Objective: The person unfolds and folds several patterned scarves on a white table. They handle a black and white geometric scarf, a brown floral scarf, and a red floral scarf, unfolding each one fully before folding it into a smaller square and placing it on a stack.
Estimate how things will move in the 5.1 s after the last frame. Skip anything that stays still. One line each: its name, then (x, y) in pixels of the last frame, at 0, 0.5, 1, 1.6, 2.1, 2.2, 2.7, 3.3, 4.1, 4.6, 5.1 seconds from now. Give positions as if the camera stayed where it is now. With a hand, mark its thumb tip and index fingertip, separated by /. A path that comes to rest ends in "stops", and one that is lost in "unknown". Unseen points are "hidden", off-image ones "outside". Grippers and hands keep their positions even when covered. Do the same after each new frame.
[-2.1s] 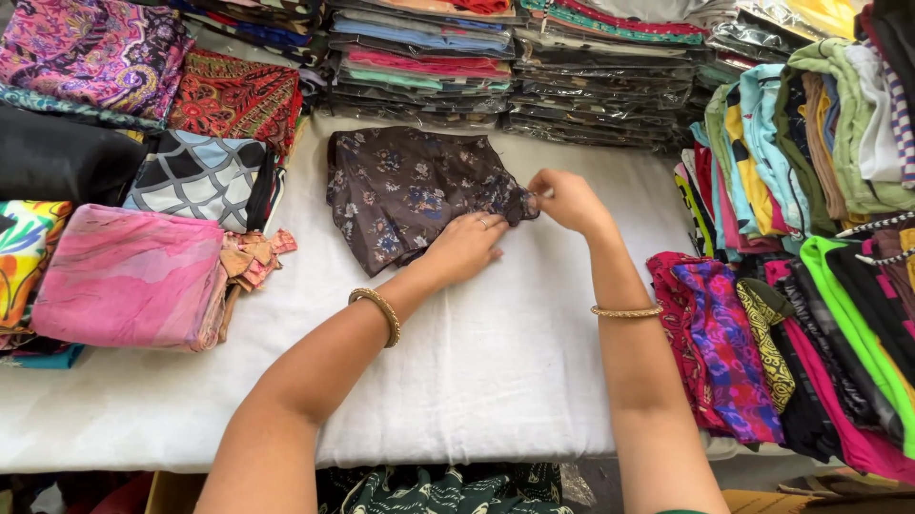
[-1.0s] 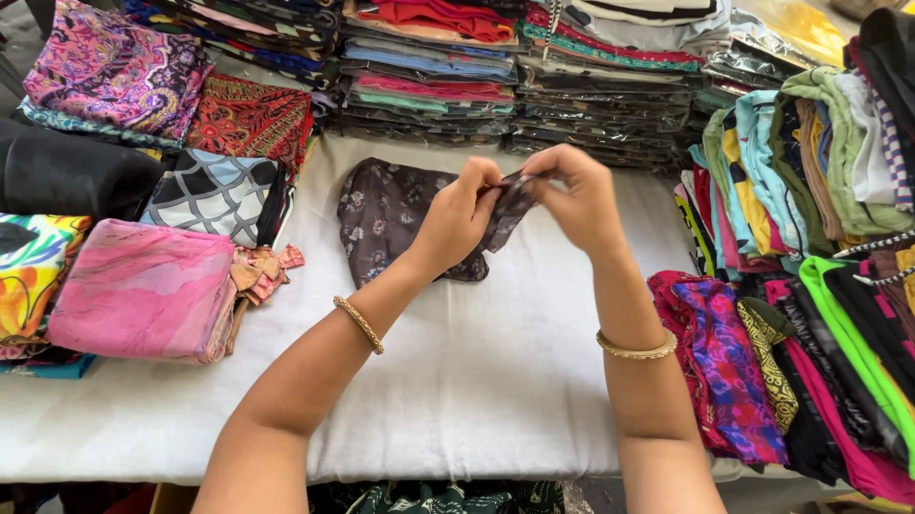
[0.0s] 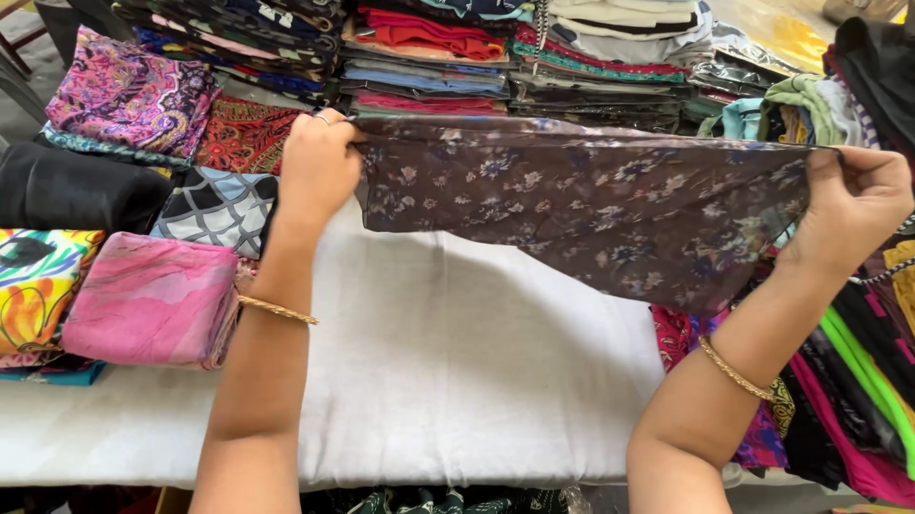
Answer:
brown floral scarf: (579, 200) (561, 201) (562, 217) (554, 207) (541, 182) (531, 177) (483, 181) (478, 193) (483, 261) (483, 250) (490, 244)
left hand: (349, 146)/(357, 142) (340, 138)/(343, 132) (347, 141)/(345, 133) (351, 130)/(355, 119) (304, 87)/(298, 80) (289, 82)/(281, 77) (317, 115)/(305, 106) (310, 202)/(309, 188) (342, 248)/(342, 241) (359, 215)/(354, 208) (356, 200)/(349, 193)
right hand: (808, 148)/(833, 158) (810, 163)/(834, 163) (808, 171)/(826, 173) (807, 166)/(827, 168) (797, 172)/(814, 173) (785, 168)/(807, 168) (682, 159)/(688, 156) (680, 241)/(677, 231) (647, 264)/(648, 257) (626, 234)/(630, 230) (626, 224)/(636, 210)

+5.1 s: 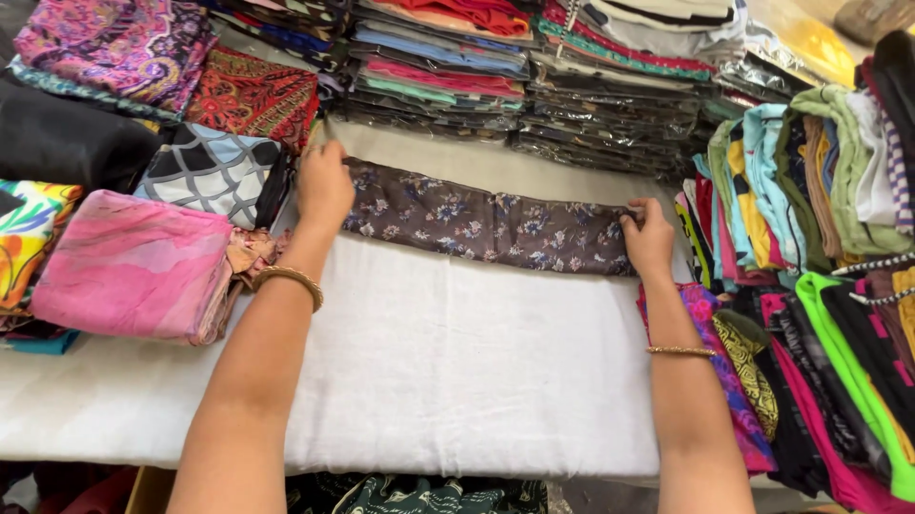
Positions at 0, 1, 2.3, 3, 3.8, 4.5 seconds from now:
brown floral scarf: (486, 226) (406, 191) (445, 189) (402, 189) (428, 171) (352, 50)
left hand: (349, 166)/(342, 158) (342, 119)/(352, 131) (359, 132)/(361, 138) (388, 146)/(389, 143) (454, 200)/(439, 134) (340, 54)/(331, 16)
right hand: (624, 217)/(635, 203) (398, 151)/(413, 141) (519, 165)/(522, 163) (479, 142)/(476, 139) (451, 167)/(439, 175) (464, 174)/(462, 176)

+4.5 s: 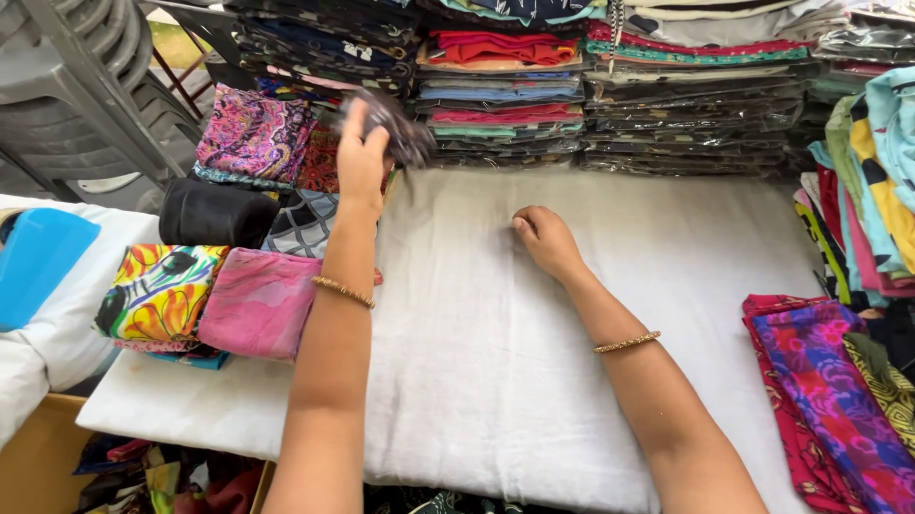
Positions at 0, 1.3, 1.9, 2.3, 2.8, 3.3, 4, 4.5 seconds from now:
brown floral scarf: (393, 131) (342, 140) (344, 145) (311, 161) stops
red floral scarf: (779, 407) (779, 407) (779, 407) (779, 407) (779, 407) (790, 407) (616, 299) (499, 349)
purple and pink patterned scarf: (836, 400) (836, 400) (836, 400) (836, 400) (836, 400) (834, 348) (645, 304) (532, 316)
left hand: (387, 136)/(378, 106) (348, 137)/(335, 131) (393, 149)/(374, 127) (396, 115)/(374, 98) (523, 257)/(517, 225) (605, 452)/(644, 449) (512, 238)/(516, 203) (489, 259)/(493, 249)
right hand: (516, 219)/(517, 219) (517, 222)/(519, 219) (518, 221)/(520, 218) (519, 221)/(520, 216) (542, 237)/(534, 223) (753, 368)/(800, 338) (689, 195)/(672, 196) (540, 300)/(548, 280)

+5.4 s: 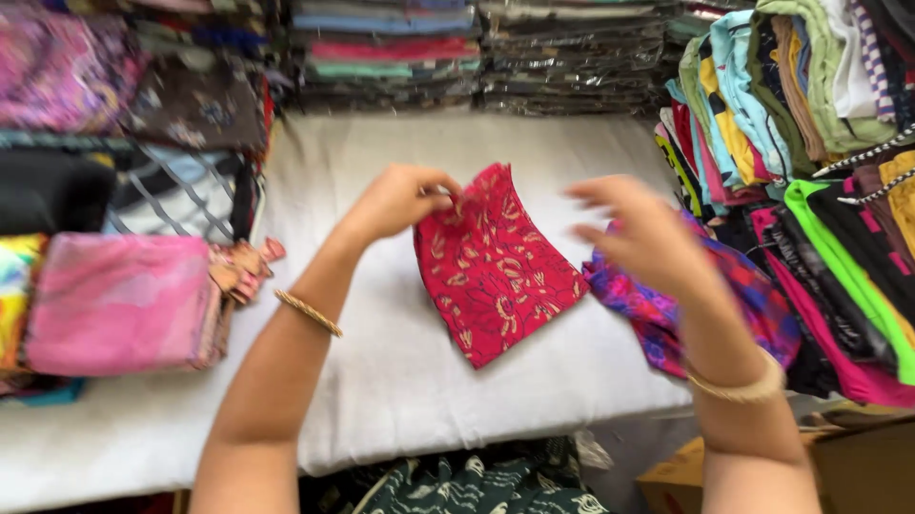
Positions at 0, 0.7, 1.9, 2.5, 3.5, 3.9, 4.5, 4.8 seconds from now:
red floral scarf: (493, 268) (537, 242) (461, 276) (384, 238) (541, 211) (563, 198) (485, 251) (455, 237)
red floral scarf: hidden hidden hidden (534, 183) (692, 273) stops
left hand: (446, 202)/(455, 191) (462, 191)/(472, 142) (435, 144)/(450, 142) (434, 154)/(454, 150) (378, 136)/(387, 132) (482, 201)/(486, 155) (483, 193)/(475, 163) (454, 173)/(464, 164)
right hand: (575, 231)/(573, 188) (498, 183)/(489, 162) (506, 173)/(501, 162) (559, 166)/(560, 154) (503, 219)/(482, 178) (513, 153)/(497, 151) (492, 170)/(472, 152) (505, 156)/(492, 152)

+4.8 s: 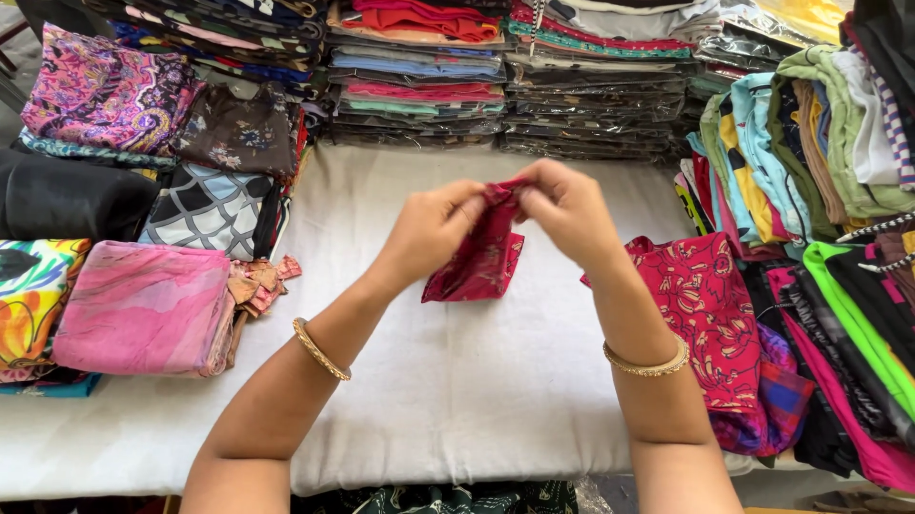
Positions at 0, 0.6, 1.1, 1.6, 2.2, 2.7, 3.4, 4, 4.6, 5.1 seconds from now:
red floral scarf: (480, 250) (486, 182) (459, 217) (467, 228) (479, 231) (528, 229) (507, 315) (526, 225) (508, 109) (488, 243)
left hand: (477, 201)/(487, 193) (308, 109)/(305, 85) (324, 147)/(325, 142) (444, 205)/(449, 169) (485, 207)/(483, 187) (326, 168)/(347, 157) (509, 267)/(530, 238) unknown
right hand: (527, 189)/(514, 184) (698, 142)/(686, 132) (611, 171)/(603, 163) (553, 194)/(551, 190) (509, 233)/(505, 170) (779, 183)/(784, 169) (639, 213)/(642, 198) outside (785, 117)/(783, 115) (737, 327)/(725, 318)

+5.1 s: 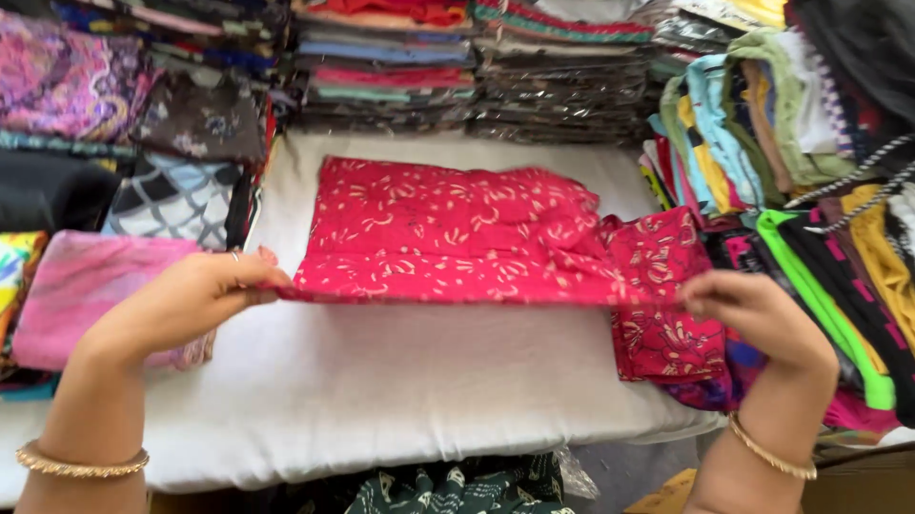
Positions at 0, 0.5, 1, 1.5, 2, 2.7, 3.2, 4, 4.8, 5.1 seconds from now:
red floral scarf: (457, 240) (465, 249) (462, 224) (458, 222) (457, 218) (457, 152) (468, 226) (464, 211) (412, 207) (390, 198)
left hand: (270, 290)/(282, 283) (317, 197)/(311, 198) (342, 185)/(337, 175) (333, 171)/(334, 158) (331, 156)/(330, 148) (248, 82)/(239, 86) (331, 166)/(332, 146) (394, 196)/(382, 170) (451, 300)/(445, 262) (457, 305)/(452, 269)
right hand: (695, 305)/(684, 297) (609, 211)/(606, 203) (584, 194)/(588, 187) (590, 182)/(597, 166) (595, 176)/(597, 168) (677, 120)/(690, 128) (600, 167)/(605, 152) (574, 220)/(591, 196) (493, 140)/(494, 137) (347, 209)/(352, 200)

